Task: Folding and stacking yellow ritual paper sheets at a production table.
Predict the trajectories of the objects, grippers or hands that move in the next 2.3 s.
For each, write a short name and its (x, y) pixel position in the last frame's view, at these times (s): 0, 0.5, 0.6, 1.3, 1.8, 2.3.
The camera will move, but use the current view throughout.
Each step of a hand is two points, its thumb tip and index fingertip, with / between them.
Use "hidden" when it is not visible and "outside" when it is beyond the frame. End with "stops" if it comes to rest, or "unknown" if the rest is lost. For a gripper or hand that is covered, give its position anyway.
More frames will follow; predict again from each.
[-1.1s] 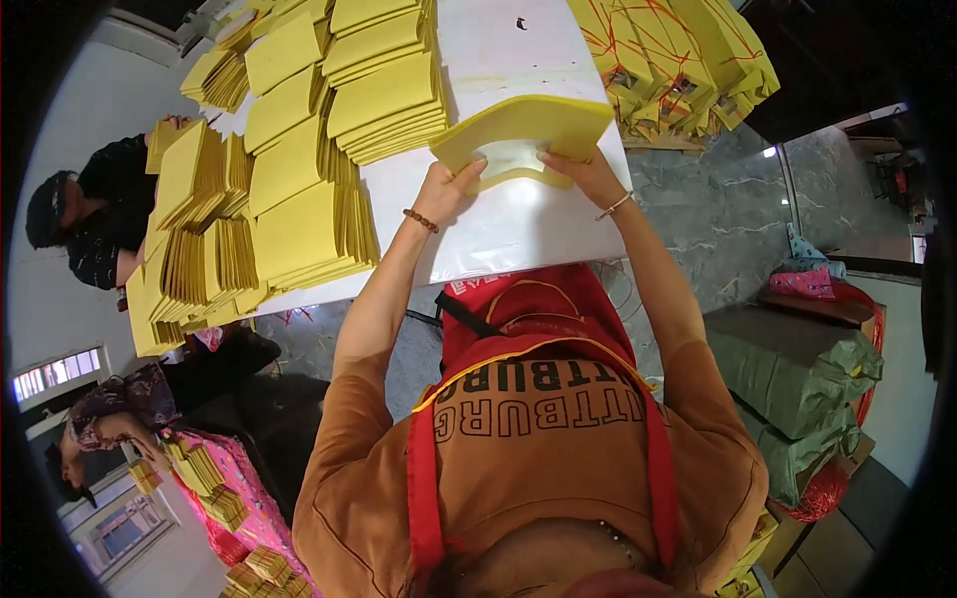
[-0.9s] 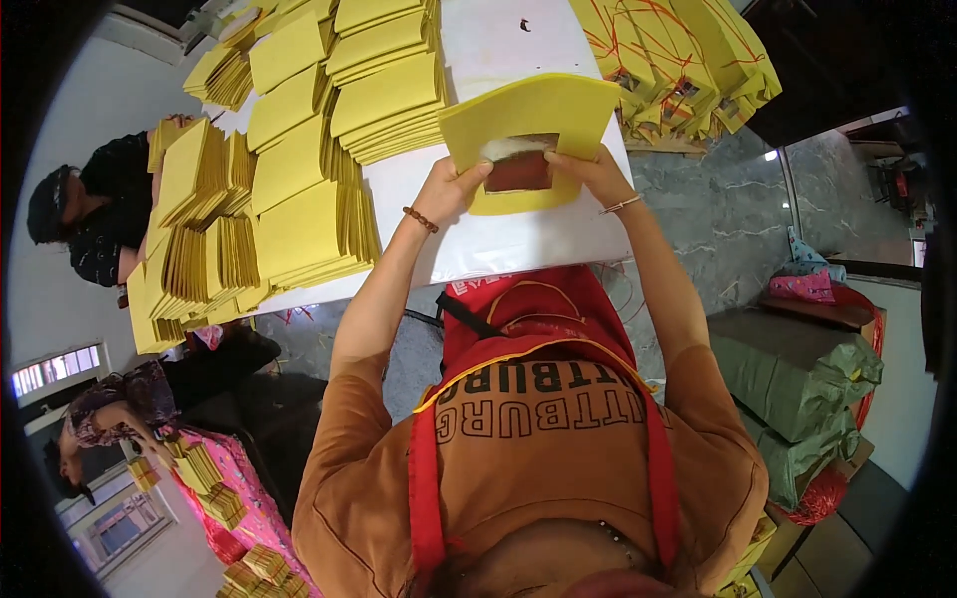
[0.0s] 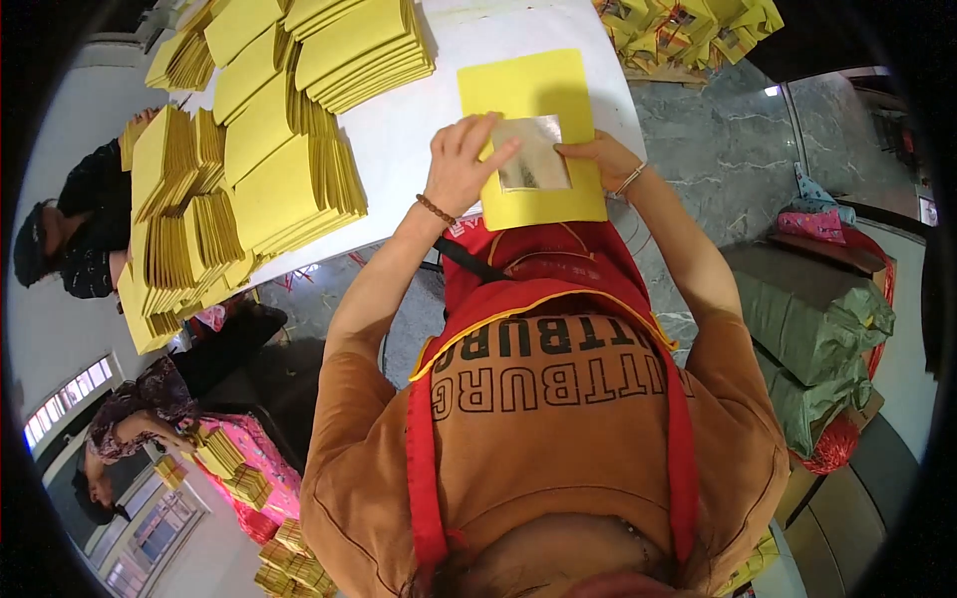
stack of yellow paper sheets with silver foil square: (531, 142) (534, 147) (534, 147) (531, 136) (546, 142) (561, 140)
left hand: (489, 159)/(510, 133) (502, 189)/(519, 164) (503, 186)/(519, 161) (501, 166)/(503, 153) (563, 187)/(565, 163) (547, 150)/(542, 113)
right hand: (559, 145)/(550, 140) (589, 139)/(584, 123) (602, 149)/(599, 127) (581, 163)/(578, 142) (560, 189)/(567, 166) (603, 149)/(595, 137)

